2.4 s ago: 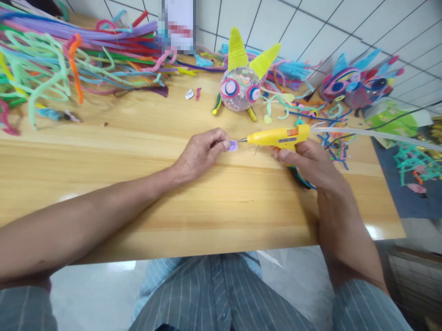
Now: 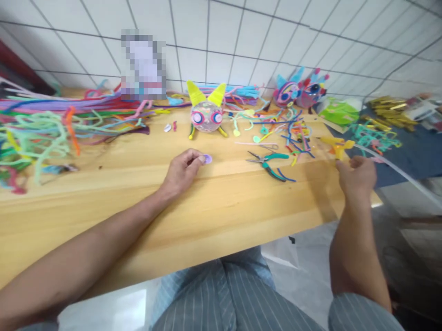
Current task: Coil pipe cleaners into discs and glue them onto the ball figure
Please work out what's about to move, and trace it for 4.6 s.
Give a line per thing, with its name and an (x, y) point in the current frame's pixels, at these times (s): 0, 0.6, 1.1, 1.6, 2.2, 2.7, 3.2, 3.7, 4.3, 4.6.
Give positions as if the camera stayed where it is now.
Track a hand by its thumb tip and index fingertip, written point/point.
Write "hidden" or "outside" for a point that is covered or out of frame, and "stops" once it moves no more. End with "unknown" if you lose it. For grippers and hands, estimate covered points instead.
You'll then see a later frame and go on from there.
purple pipe cleaner disc: (207, 159) (202, 149) (204, 153) (208, 156) (210, 158) (211, 158) (207, 159) (207, 159) (203, 158) (206, 160)
left hand: (205, 157)/(202, 163) (199, 148)/(197, 156) (205, 154)/(201, 161) (209, 158)/(207, 162) (206, 159)/(209, 166) (205, 161)/(209, 166) (208, 160)/(205, 164) (207, 161)/(208, 167) stops
right hand: (331, 158)/(343, 153) (200, 155)/(211, 147) (201, 155)/(208, 158) (207, 158)/(212, 162) (208, 160)/(211, 163) (206, 160)/(209, 163) (206, 160)/(209, 163) (206, 161)/(209, 164) (301, 170)/(296, 172) (347, 187)/(348, 189)

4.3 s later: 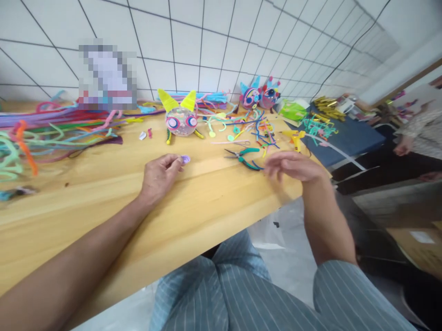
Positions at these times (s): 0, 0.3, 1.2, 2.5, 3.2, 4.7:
purple pipe cleaner disc: (185, 159) (188, 161) (194, 165) (198, 170) (196, 167) (198, 171)
short dark blue pipe cleaner piece: (258, 166) (258, 166) (258, 166) (258, 166) (258, 166) (205, 162)
left hand: (184, 160)/(185, 163) (186, 162)/(188, 164) (189, 166)/(192, 170) (191, 170)/(196, 172) (191, 167)/(195, 169) (192, 170)/(197, 172)
right hand: (269, 158)/(267, 160) (307, 167)/(307, 169) (198, 163)/(198, 162) (201, 170)/(198, 168) (282, 154)/(284, 156) (201, 163)/(201, 166)

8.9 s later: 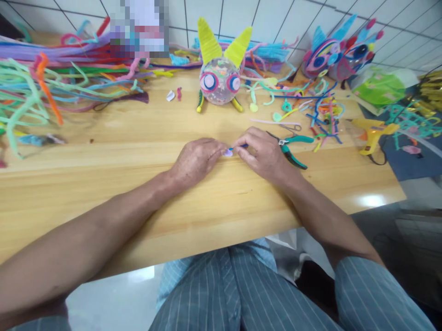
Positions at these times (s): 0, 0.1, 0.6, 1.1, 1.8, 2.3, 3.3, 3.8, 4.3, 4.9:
purple pipe cleaner disc: (229, 153) (229, 153) (228, 153) (228, 151) (227, 149) (226, 145) (222, 139) (228, 145) stops
short dark blue pipe cleaner piece: (238, 147) (239, 146) (239, 146) (240, 146) (240, 145) (240, 147) hidden hidden (270, 150) (270, 150)
left hand: (223, 151)/(227, 154) (224, 151)/(227, 153) (224, 150)/(226, 154) (222, 148)/(224, 154) (221, 147)/(223, 153) (222, 143)/(222, 149) (220, 137)/(218, 145) (226, 143)/(223, 150) (224, 146)/(225, 149) (226, 147)/(224, 153)
right hand: (237, 147)/(234, 151) (238, 146)/(235, 151) (238, 147)/(236, 150) (238, 147)/(236, 150) (239, 146)/(236, 149) (238, 147)/(235, 150) (245, 146)/(246, 140) (230, 147)/(230, 150) (230, 148)/(230, 153) (229, 150)/(230, 158)

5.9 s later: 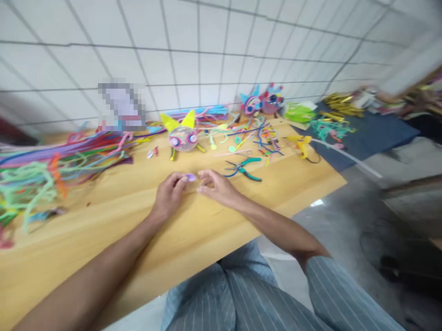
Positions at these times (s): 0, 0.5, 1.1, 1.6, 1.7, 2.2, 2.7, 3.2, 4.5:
yellow hot glue gun: (303, 142) (303, 142) (285, 125) (231, 151) (232, 153) (230, 156) stops
purple pipe cleaner disc: (191, 177) (188, 178) (194, 167) (205, 170) (207, 171) (209, 174) stops
left hand: (188, 178)/(188, 182) (187, 177)/(184, 184) (190, 165)/(192, 170) (201, 169)/(203, 174) (201, 171)/(204, 175) (204, 176)/(205, 178) stops
right hand: (199, 190)/(199, 179) (304, 150)/(310, 150) (279, 133)/(275, 137) (231, 162)/(235, 167) (231, 163)/(234, 169) (229, 167)/(231, 171) (230, 170)/(233, 173) (229, 170)/(231, 172) (229, 170)/(230, 171)

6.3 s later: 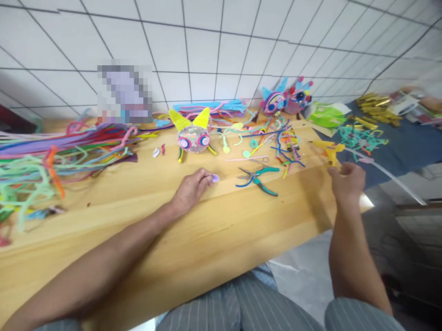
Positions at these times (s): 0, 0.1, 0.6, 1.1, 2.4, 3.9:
purple pipe cleaner disc: (215, 178) (214, 178) (216, 177) (212, 170) (212, 171) (202, 185)
left hand: (210, 177)/(211, 182) (210, 177)/(212, 182) (208, 177)/(210, 183) (203, 170)/(205, 176) (207, 173)/(210, 176) (196, 187)/(200, 190)
right hand: (322, 162)/(321, 165) (302, 170)/(302, 170) (216, 180)/(219, 183) (211, 173)/(213, 177) (211, 173)/(213, 177) (202, 187)/(203, 188)

